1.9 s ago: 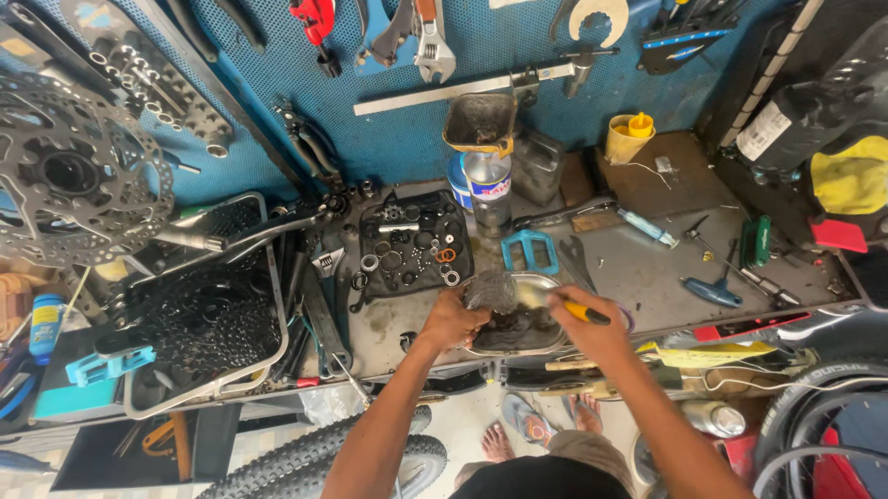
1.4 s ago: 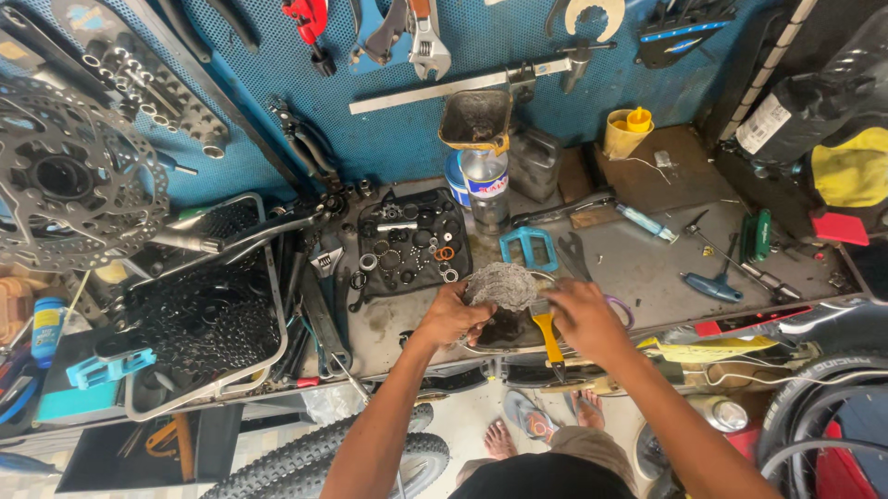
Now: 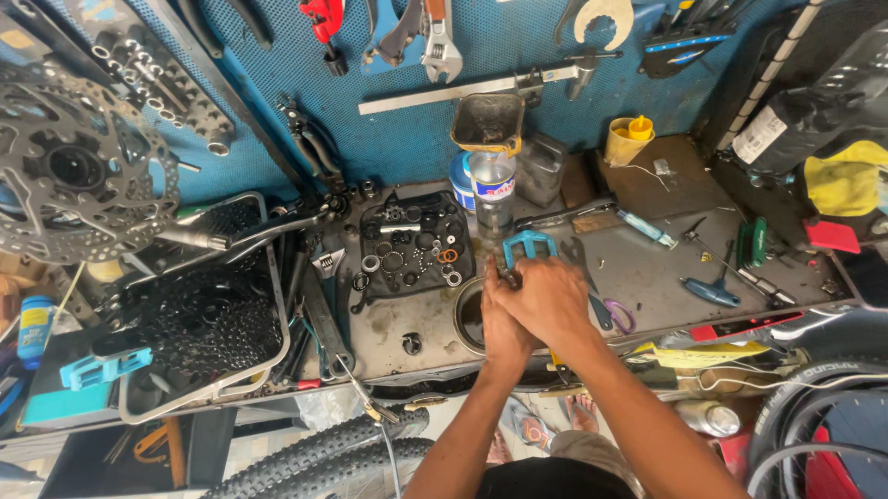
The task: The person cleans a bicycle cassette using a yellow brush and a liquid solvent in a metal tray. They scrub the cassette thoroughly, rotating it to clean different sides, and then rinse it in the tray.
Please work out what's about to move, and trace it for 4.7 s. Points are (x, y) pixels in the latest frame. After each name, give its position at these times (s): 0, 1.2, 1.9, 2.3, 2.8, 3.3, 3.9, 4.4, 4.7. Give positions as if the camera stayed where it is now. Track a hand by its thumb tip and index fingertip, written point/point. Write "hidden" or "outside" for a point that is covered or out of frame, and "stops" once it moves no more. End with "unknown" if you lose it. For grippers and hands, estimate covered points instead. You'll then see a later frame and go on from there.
folded bicycle chain: (511, 279) (495, 284) (503, 281) (475, 278) (471, 295) (475, 297) (467, 288) (468, 286) (474, 282)
yellow-handled brush: (558, 359) (558, 359) (558, 359) (552, 328) (560, 317) (550, 294) stops
left hand: (536, 293)/(507, 265) (511, 284)/(515, 280) (516, 283)/(518, 280) (468, 252)/(478, 247) (465, 271)/(471, 267) (475, 272)/(481, 267) (471, 269)/(479, 268) stops
right hand: (489, 284)/(520, 279) (497, 273)/(503, 255) (507, 274)/(509, 255) (572, 327)/(526, 309) (554, 345)/(552, 325) (531, 292)/(532, 281) (533, 302)/(534, 293) (534, 310)/(533, 297) (536, 310)/(536, 296)

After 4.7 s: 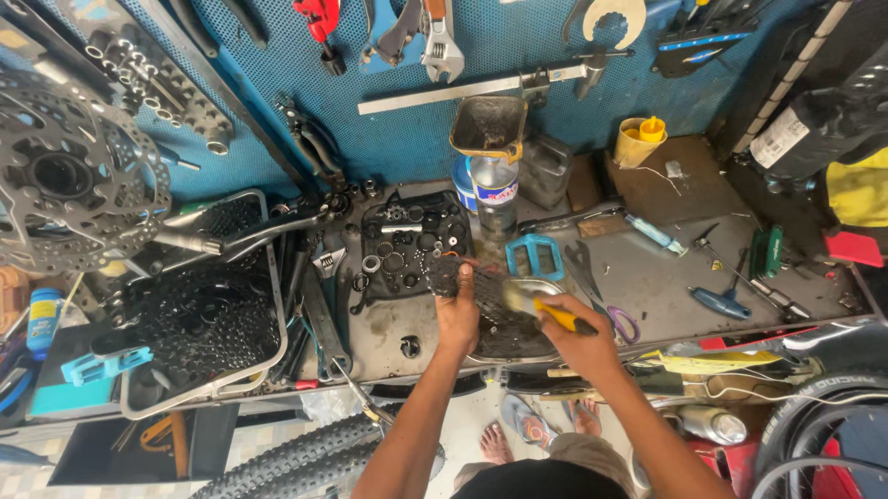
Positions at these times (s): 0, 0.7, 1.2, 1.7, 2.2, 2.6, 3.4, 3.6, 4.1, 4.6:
yellow-handled brush: (552, 312) (562, 319) (553, 317) (562, 337) (563, 330) (560, 328) (549, 332) (547, 330) (558, 323) (560, 331)
left hand: (470, 268)/(477, 266) (472, 274)/(479, 273) (478, 271)/(486, 274) (450, 272)/(465, 270) (458, 273)/(471, 272) (462, 272)/(474, 273) (462, 269)/(474, 272) (460, 271)/(473, 273) (467, 280)/(476, 278) (477, 283)/(479, 274)
right hand: (537, 316)/(538, 301) (544, 320)/(544, 306) (542, 317)/(543, 304) (549, 336)/(562, 323) (531, 315)/(528, 321) (535, 321)/(532, 320) (533, 328)/(532, 325) (531, 330)/(530, 325) (547, 325)/(548, 313) (548, 333)/(553, 321)

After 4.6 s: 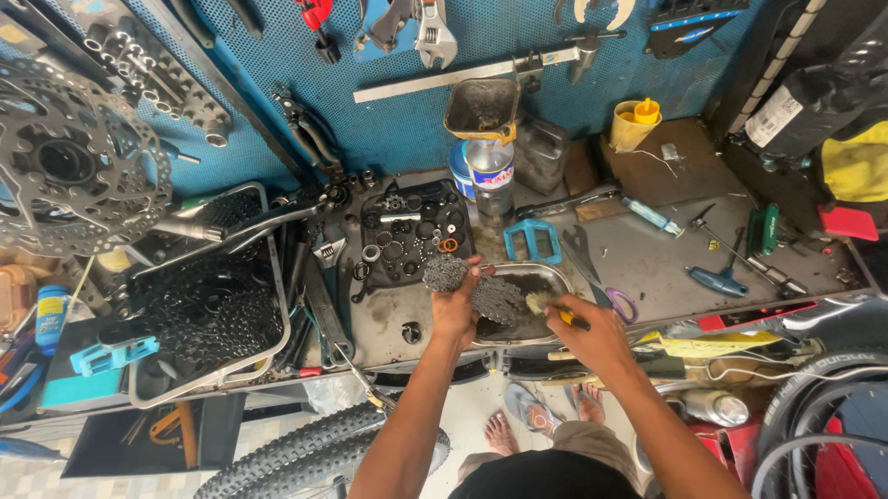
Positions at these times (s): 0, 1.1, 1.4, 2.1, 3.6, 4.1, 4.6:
yellow-handled brush: (559, 313) (549, 298) (554, 296) (550, 306) (564, 314) (542, 295) (530, 289)
left hand: (476, 270)/(478, 261) (471, 258)/(478, 259) (471, 261)/(478, 263) (470, 255)/(478, 255) (451, 256)/(467, 257) stops
right hand: (548, 316)/(553, 305) (543, 293)/(541, 291) (545, 295)/(541, 289) (538, 305)/(534, 301) (556, 318)/(561, 301) (518, 278)/(514, 288) (518, 274)/(512, 283)

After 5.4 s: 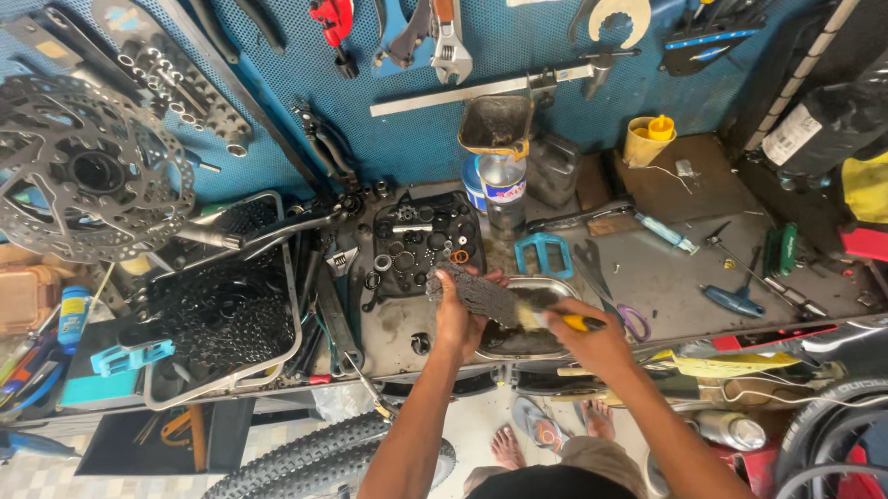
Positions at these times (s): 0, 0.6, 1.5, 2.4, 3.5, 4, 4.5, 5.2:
yellow-handled brush: (559, 320) (544, 307) (554, 324) (560, 302) (550, 294) (561, 326) (553, 312) (573, 324)
left hand: (437, 273)/(474, 273) (444, 267)/(488, 271) (433, 265)/(478, 269) (490, 274)/(499, 268) (483, 272)/(493, 261) (457, 266)/(473, 261) (475, 269)/(487, 271) (470, 266)/(483, 268)
right hand: (545, 318)/(548, 313) (522, 307)/(522, 307) (539, 329)/(543, 317) (545, 288)/(541, 294) (525, 281)/(522, 289) (552, 318)/(559, 313) (533, 307)/(533, 309) (561, 331)/(564, 318)

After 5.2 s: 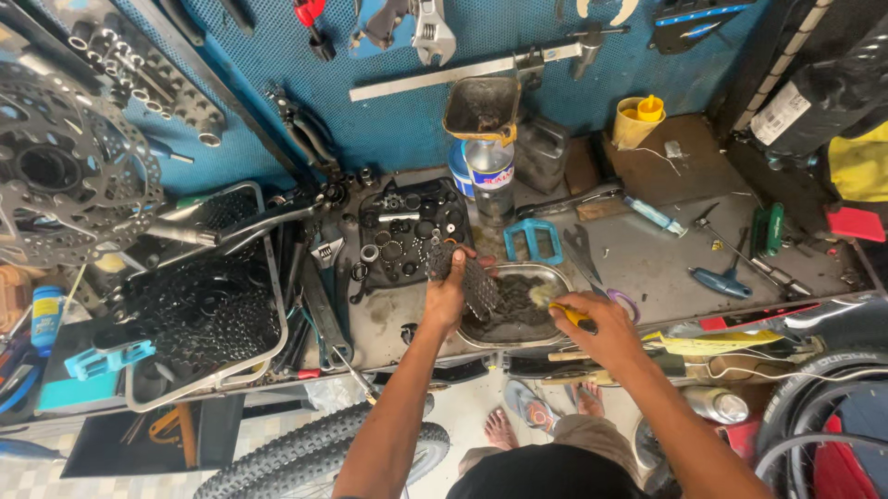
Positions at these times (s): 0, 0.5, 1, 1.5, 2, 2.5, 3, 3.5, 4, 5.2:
folded bicycle chain: (468, 277) (481, 271) (469, 279) (470, 273) (473, 274) (466, 271) (482, 281) (506, 272) (507, 274) (488, 295)
yellow-handled brush: (563, 310) (549, 306) (557, 310) (548, 308) (547, 316) (556, 311) (548, 325) (548, 325) (548, 325) (573, 276)
left hand: (459, 253)/(472, 255) (472, 246)/(483, 248) (455, 249)/(470, 252) (455, 249)/(471, 251) (460, 248)/(477, 251) (446, 243)/(464, 246) (506, 272)/(513, 265) (522, 285)/(528, 276) (504, 296)/(500, 280) (489, 311)/(483, 310)
right hand: (552, 317)/(554, 304) (530, 291)/(528, 293) (538, 311)/(535, 300) (537, 304)/(534, 296) (526, 302)/(523, 304) (547, 319)/(545, 300) (523, 287)/(524, 252) (513, 252)/(529, 235) (564, 271)/(568, 251) (545, 274)/(548, 274)

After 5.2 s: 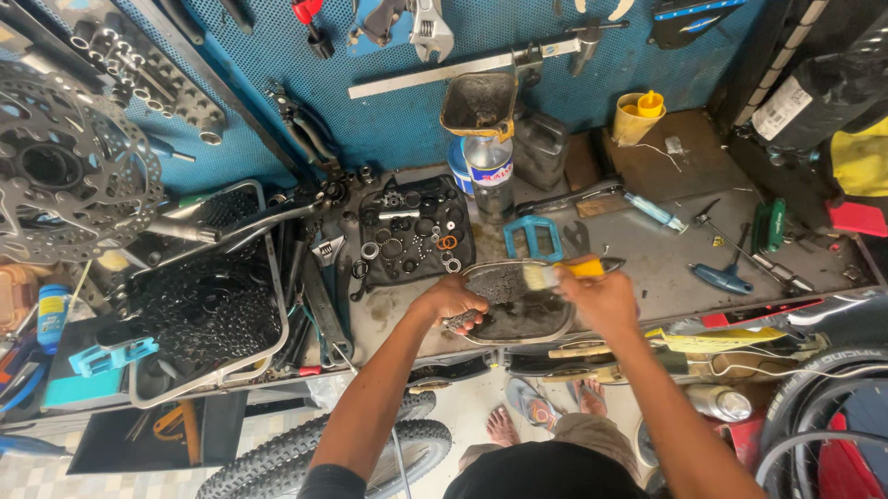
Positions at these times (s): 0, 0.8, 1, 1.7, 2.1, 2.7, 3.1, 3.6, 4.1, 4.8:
folded bicycle chain: (488, 292) (494, 286) (496, 289) (491, 281) (494, 284) (497, 279) (497, 279) (497, 275) (500, 274) (494, 284)
yellow-handled brush: (572, 272) (551, 292) (551, 277) (561, 309) (562, 289) (549, 296) (568, 295) (558, 298) (550, 303) (588, 289)
right hand: (545, 271)/(548, 271) (539, 283)/(547, 281) (534, 279)/(542, 275) (545, 308)/(552, 291) (542, 266)/(542, 279) (538, 284)/(541, 293) (544, 286)/(549, 295) (546, 291)/(549, 299) (542, 293)/(546, 299) (561, 276)/(556, 277)

